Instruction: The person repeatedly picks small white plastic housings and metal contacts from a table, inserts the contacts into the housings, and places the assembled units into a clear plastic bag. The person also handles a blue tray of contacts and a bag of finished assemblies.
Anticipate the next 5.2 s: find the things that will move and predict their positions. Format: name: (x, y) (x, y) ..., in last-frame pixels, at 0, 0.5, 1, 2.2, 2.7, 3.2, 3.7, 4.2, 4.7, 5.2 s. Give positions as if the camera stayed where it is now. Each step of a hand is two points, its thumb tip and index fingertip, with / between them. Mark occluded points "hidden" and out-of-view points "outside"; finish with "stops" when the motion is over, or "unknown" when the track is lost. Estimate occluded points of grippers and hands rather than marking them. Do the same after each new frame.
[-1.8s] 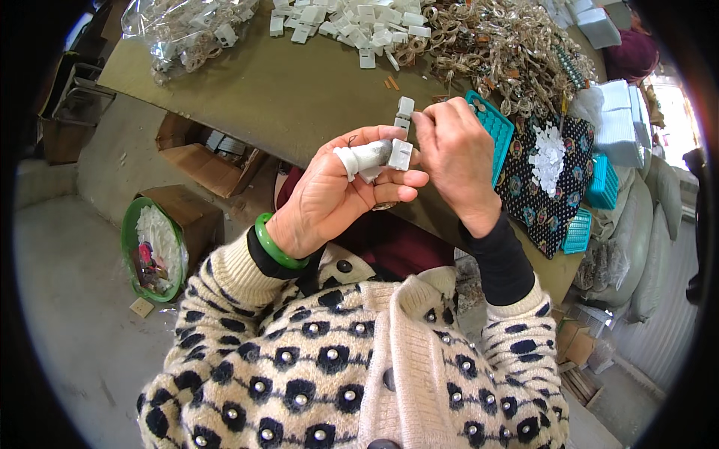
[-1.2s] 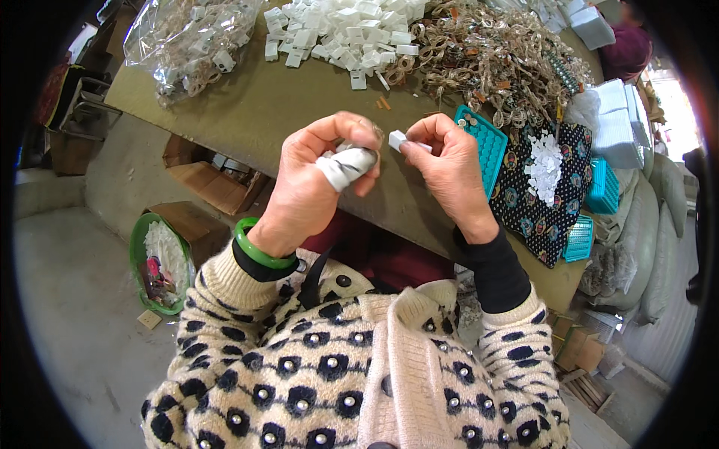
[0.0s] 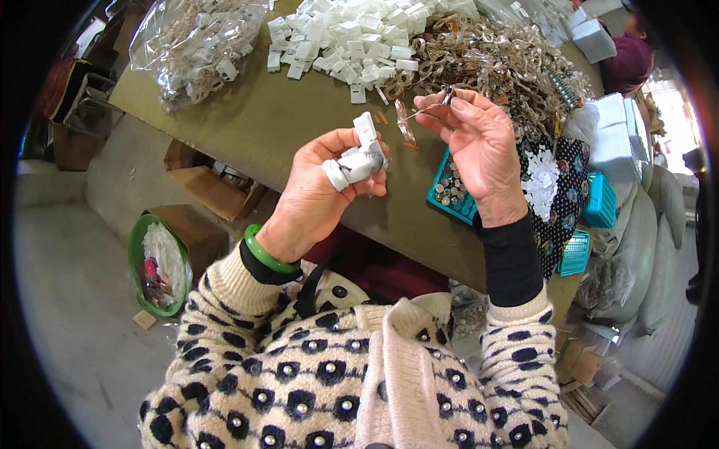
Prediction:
white hinged plastic housing: (366, 132) (386, 133) (403, 154) (399, 147) (395, 151) (399, 159) (392, 145) (394, 152) (383, 147) (406, 166)
closed white housing with wire: hidden (354, 144) (363, 159) (367, 165) (360, 168) (358, 173) (356, 165) (358, 172) (360, 178) (361, 185)
coiled LED wire with metal contact: (418, 114) (406, 144) (372, 119) (416, 158) (420, 194) (423, 216) (419, 208) (415, 201) (411, 194) (374, 155)
left hand: (368, 152)/(378, 140) (388, 154)/(376, 129) (401, 165)/(383, 144) (383, 166)/(394, 138) (381, 176)/(388, 145) (382, 181)/(390, 161) (389, 171)/(385, 149) (385, 165)/(391, 156) (372, 151)/(390, 137) (399, 187)/(398, 168)
right hand: (456, 98)/(443, 94) (412, 151)/(408, 136) (415, 165)/(414, 147) (421, 168)/(424, 160) (418, 173)/(425, 170) (418, 175)/(418, 174) (412, 185)/(408, 174) (419, 178)/(419, 174) (405, 188)/(415, 173) (407, 176)/(405, 163)

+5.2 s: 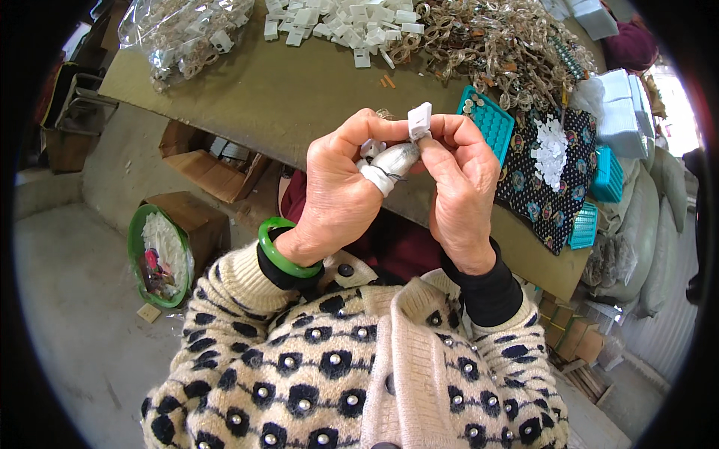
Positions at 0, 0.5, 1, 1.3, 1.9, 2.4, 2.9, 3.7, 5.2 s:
white hinged plastic housing: (419, 127) (416, 136) (425, 161) (433, 157) (443, 142) (442, 138) (441, 148) (438, 155) (427, 125)
closed white housing with wire: (372, 147) (369, 150) (381, 151) (388, 151) (400, 152) (396, 153) (394, 161) hidden hidden
coiled LED wire with metal contact: (384, 116) (391, 164) (396, 211) (403, 206) (408, 198) hidden hidden (432, 205) (416, 195)
silver button cell battery: hidden hidden hidden (473, 140) (459, 148) (442, 157) hidden hidden hidden
left hand: (412, 149)/(411, 129) (401, 154)/(407, 131) (421, 168)/(422, 161) (427, 163)/(429, 156) (432, 156)/(435, 131) (438, 163)/(437, 138) (434, 173)/(434, 150) (428, 158)/(433, 150) (404, 141)/(419, 129)
right hand: (421, 137)/(417, 124) (441, 144)/(438, 137) (482, 157)/(484, 150) (482, 143)/(481, 136) (477, 143)/(476, 139) (449, 159)/(450, 147) (448, 166)/(450, 157) (476, 155)/(473, 142) (441, 180)/(435, 147)

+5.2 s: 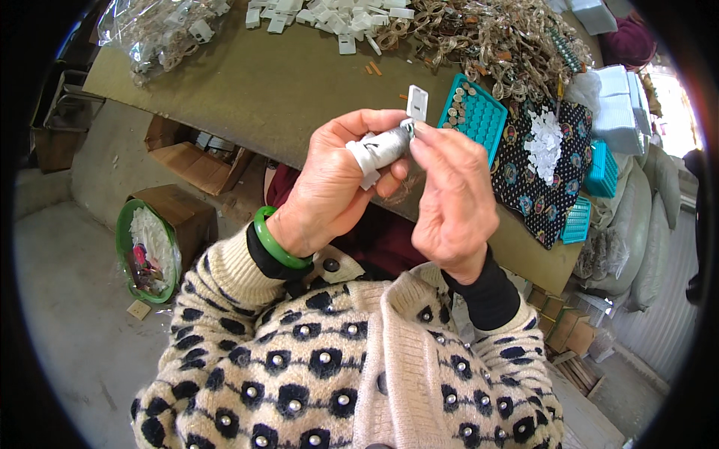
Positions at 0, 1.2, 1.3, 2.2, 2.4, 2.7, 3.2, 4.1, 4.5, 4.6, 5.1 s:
white hinged plastic housing: (415, 114) (444, 143) (443, 143) (420, 151) (418, 155) (423, 159) (437, 170) (426, 171) stops
closed white housing with wire: hidden hidden hidden (380, 190) (383, 188) (388, 188) (398, 194) (382, 198) (378, 200) (379, 200) (384, 197)
coiled LED wire with metal contact: (402, 189) (420, 197) (419, 197) (429, 197) (425, 195) (428, 194) (439, 195) (403, 202) (397, 209) (399, 211) hidden
small white plastic tab: hidden hidden hidden hidden hidden hidden (511, 165) (443, 170) stops
left hand: (389, 132)/(406, 119) (418, 148)/(428, 136) (417, 148)/(426, 135) (390, 144)/(410, 128) (390, 144)/(410, 131) (398, 150)/(416, 138) (411, 152)/(433, 146) (407, 149)/(429, 145) (400, 146)/(423, 144) (401, 146)/(422, 143) (410, 147)/(427, 148)
right hand: (428, 173)/(422, 137) (450, 135)/(460, 127) (446, 137)/(456, 127) (471, 185)/(479, 160) (539, 174)/(539, 164) (539, 185)/(535, 177) (509, 171)/(515, 163) (449, 174)/(455, 171) (442, 169)/(451, 168) (444, 167)/(453, 166) (440, 172)/(450, 165)

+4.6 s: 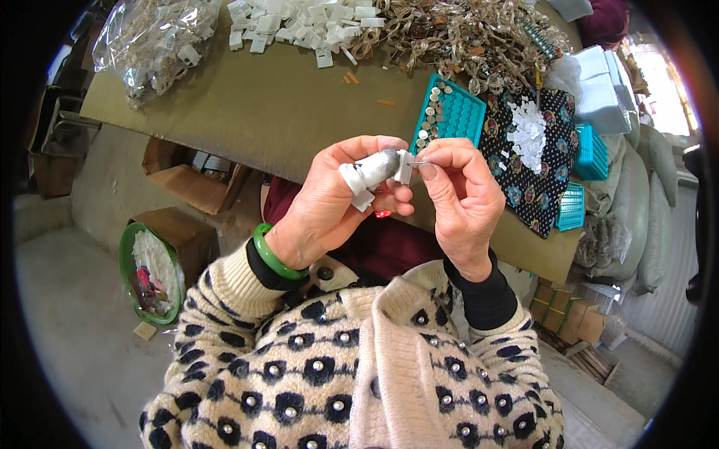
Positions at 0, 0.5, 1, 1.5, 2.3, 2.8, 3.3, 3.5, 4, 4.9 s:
white hinged plastic housing: (403, 166) (408, 166) (425, 172) hidden hidden hidden hidden hidden hidden hidden
coiled LED wire with metal contact: hidden hidden hidden hidden hidden (478, 28) (435, 80) (426, 108) (395, 119) (384, 149)
left hand: (378, 147)/(400, 143) (388, 148)/(405, 147) (416, 163)/(414, 164) outside (332, 110)/(337, 96) (358, 118)/(362, 105) (390, 94)/(397, 61) (384, 101)/(393, 80) (384, 128)/(384, 106) (358, 148)/(365, 159)
right hand: (423, 164)/(431, 162) (421, 169)/(429, 161) (432, 174)/(436, 169) (442, 183)/(446, 180) (457, 61)/(461, 62) (491, 9)/(485, 13) (485, 61)/(469, 62) (463, 89)/(453, 86) (405, 129)/(403, 114) (393, 157)/(393, 154)

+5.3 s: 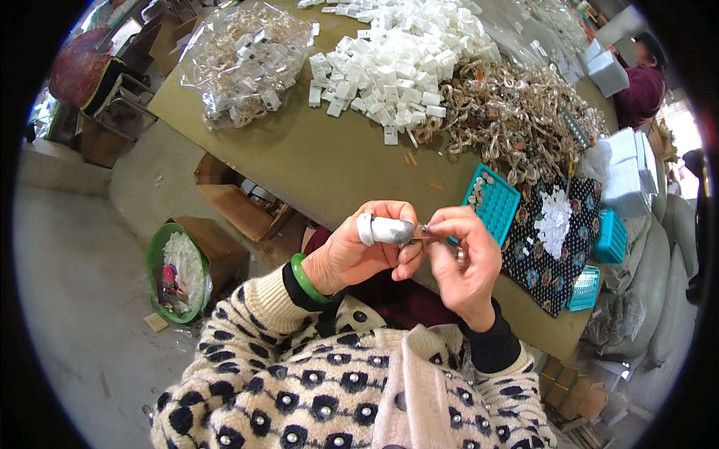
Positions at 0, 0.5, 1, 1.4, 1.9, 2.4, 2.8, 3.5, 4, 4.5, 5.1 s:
coiled LED wire with metal contact: (427, 231) (430, 232) (410, 244) (405, 237) (407, 221) (411, 220) (438, 223) (452, 213) (458, 213) (451, 229) (433, 220)
white hinged plastic housing: hidden hidden hidden hidden hidden (305, 123) (431, 203) (442, 213) (437, 196) (442, 204) (432, 204)
left hand: (392, 209)/(415, 233) (330, 68)/(330, 55) (341, 119)/(343, 95) (329, 128)/(337, 112) (308, 124)/(327, 106) (305, 119)/(319, 103) (417, 204)/(426, 167) (434, 211)/(447, 195) (429, 211)/(438, 191) (428, 227)/(434, 201) (422, 228)/(423, 204)
right hand: (434, 245)/(436, 236) (436, 240)/(440, 235) (417, 250)/(421, 245) (412, 244)/(415, 237) (416, 231)/(418, 227) (421, 228)/(423, 224) (440, 227)/(446, 223) (459, 223)/(462, 216) (462, 221)/(466, 211) (455, 227)/(458, 224) (439, 234)/(442, 227)

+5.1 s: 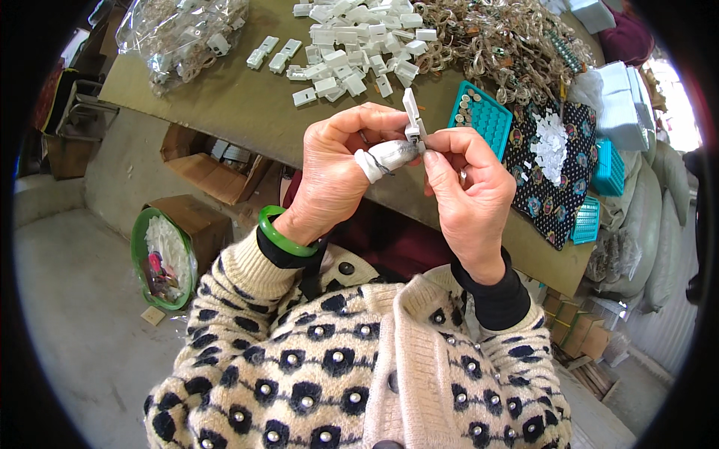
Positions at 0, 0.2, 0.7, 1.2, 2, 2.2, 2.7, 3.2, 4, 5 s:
coiled LED wire with metal contact: (418, 139) (450, 186) (463, 166) (429, 203) (401, 201) (400, 195) (402, 186) (404, 182) (416, 206) (421, 179)
white hinged plastic housing: (415, 120) (407, 118) (410, 120) (415, 134) (413, 147) (406, 148) (418, 122) (425, 123) (441, 143) (428, 112)
silver button cell battery: hidden hidden hidden hidden hidden hidden hidden (473, 102) hidden (425, 122)
left hand: (406, 150)/(403, 121) (406, 146)/(400, 119) (400, 131)/(407, 120) (408, 146)/(402, 110) (411, 159)/(410, 149) (410, 159)/(404, 146) (410, 136)/(416, 118) (422, 144)/(425, 118) (438, 166)/(436, 147) (407, 121)/(421, 106)
right hand: (427, 156)/(429, 147) (429, 159)/(429, 147) (433, 148)/(442, 142) (420, 170)/(427, 155) (476, 103)/(480, 101) (479, 106)/(483, 100) (479, 103)/(476, 95) (474, 109)/(476, 101) (451, 167)/(448, 157) (466, 112)/(465, 100)

